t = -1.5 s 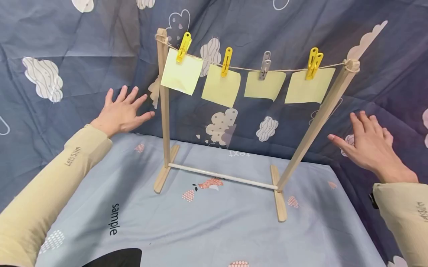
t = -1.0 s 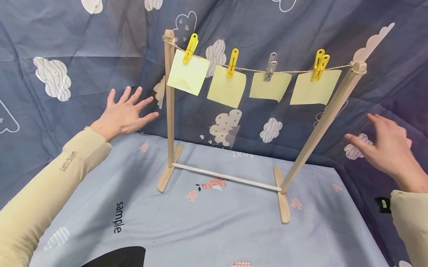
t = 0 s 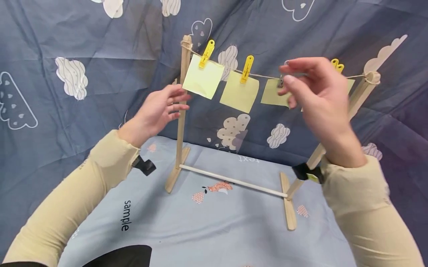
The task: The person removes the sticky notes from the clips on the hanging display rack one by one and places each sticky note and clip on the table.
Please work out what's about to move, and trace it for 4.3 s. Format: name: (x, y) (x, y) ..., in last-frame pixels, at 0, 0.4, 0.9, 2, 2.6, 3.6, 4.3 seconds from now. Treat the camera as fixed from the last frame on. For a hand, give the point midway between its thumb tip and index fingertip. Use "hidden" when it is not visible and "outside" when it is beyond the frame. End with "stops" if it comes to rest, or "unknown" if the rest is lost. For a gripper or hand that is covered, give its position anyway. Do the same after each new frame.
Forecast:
yellow plastic clothespin: (207, 54) (207, 54) (207, 54) (205, 58) (206, 60) (210, 55) (216, 50)
left hand: (190, 89) (208, 87) stops
right hand: (295, 73) (235, 69) (219, 51) (212, 47) (214, 51) (222, 45) (228, 40)

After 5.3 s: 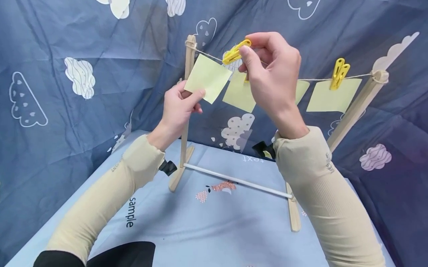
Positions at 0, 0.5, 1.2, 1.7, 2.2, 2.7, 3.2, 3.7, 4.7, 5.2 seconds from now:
yellow sticky note: (208, 79) (216, 91) (216, 131) (213, 151) (206, 158) (207, 167) (201, 192) (196, 200) (196, 202) (194, 204)
yellow plastic clothespin: (236, 52) (275, 71) (309, 143) (308, 167) (317, 183) (311, 190) (286, 202) (276, 213) (276, 221) (277, 221)
left hand: (210, 89) (212, 99) (211, 139) (207, 155) (201, 159) (204, 165) (203, 187) (198, 195) (198, 195) (202, 186)
right hand: (250, 44) (291, 65) (329, 145) (328, 171) (334, 183) (317, 191) (287, 206) (277, 220) (279, 213) (289, 198)

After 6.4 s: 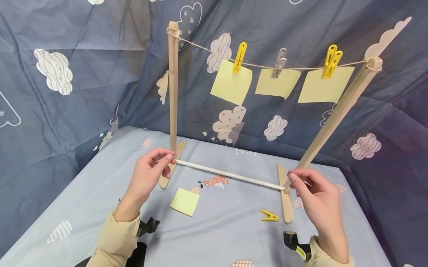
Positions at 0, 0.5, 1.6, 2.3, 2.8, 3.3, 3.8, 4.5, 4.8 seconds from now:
yellow plastic clothespin: (239, 58) (239, 58) (239, 58) (235, 65) (238, 58) (238, 62) (239, 60) (246, 49) (247, 49)
left hand: (181, 156) (191, 136) (234, 94) (229, 93) (228, 92) (227, 92) (229, 91) (229, 95) (229, 96)
right hand: (297, 175) (270, 122) (247, 48) (240, 50) (242, 49) (245, 51) (247, 47) (257, 37) (257, 38)

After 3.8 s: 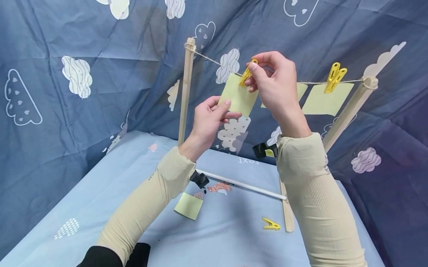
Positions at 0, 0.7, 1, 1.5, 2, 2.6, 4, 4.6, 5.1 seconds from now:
yellow sticky note: (239, 96) (238, 98) (238, 98) (237, 98) (238, 98) (240, 108) (216, 156) (187, 180) (177, 192)
yellow plastic clothespin: (247, 73) (255, 63) (256, 63) (257, 59) (260, 59) (286, 71) (317, 162) (284, 190) (274, 191)
left hand: (238, 100) (238, 104) (237, 105) (236, 105) (235, 104) (235, 109) (213, 155) (188, 177) (180, 186)
right hand: (256, 63) (266, 55) (266, 55) (268, 51) (272, 51) (299, 63) (328, 161) (288, 189) (277, 193)

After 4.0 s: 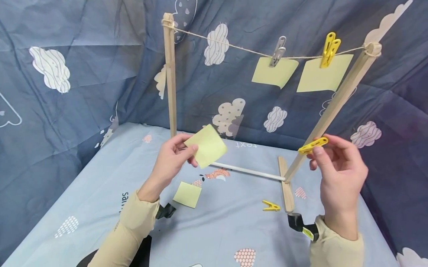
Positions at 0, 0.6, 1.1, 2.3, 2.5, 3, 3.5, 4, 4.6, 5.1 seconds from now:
yellow sticky note: (206, 146) (179, 169) (171, 181) (166, 194) (167, 196) (166, 198) (166, 199) (168, 206) stops
yellow plastic clothespin: (313, 145) (280, 175) (270, 176) (250, 197) (249, 199) (249, 200) (253, 206) stops
left hand: (205, 144) (181, 169) (174, 177) (171, 189) (171, 192) (171, 193) (170, 192) (179, 177) (199, 141) (233, 91)
right hand: (325, 143) (284, 174) (274, 178) (252, 198) (251, 201) (250, 202) (259, 193) (270, 185) (288, 136) (294, 60)

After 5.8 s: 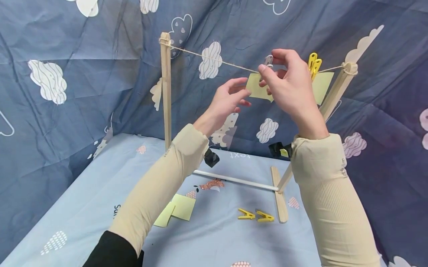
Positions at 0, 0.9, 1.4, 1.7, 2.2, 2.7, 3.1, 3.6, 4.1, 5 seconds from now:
yellow sticky note: (258, 88) (261, 93) (261, 95) (260, 95) (261, 96) (261, 100) (260, 100) (254, 101) (248, 102) (216, 144)
gray plastic clothespin: (267, 65) (264, 72) (264, 73) (266, 71) (269, 65) (274, 61) (276, 61) (277, 61) (291, 65) (326, 122)
left hand: (255, 85) (262, 93) (263, 93) (261, 95) (260, 97) (260, 101) (257, 102) (252, 103) (245, 103) (213, 143)
right hand: (272, 60) (269, 67) (269, 66) (270, 63) (275, 59) (281, 54) (284, 52) (286, 52) (304, 56) (340, 117)

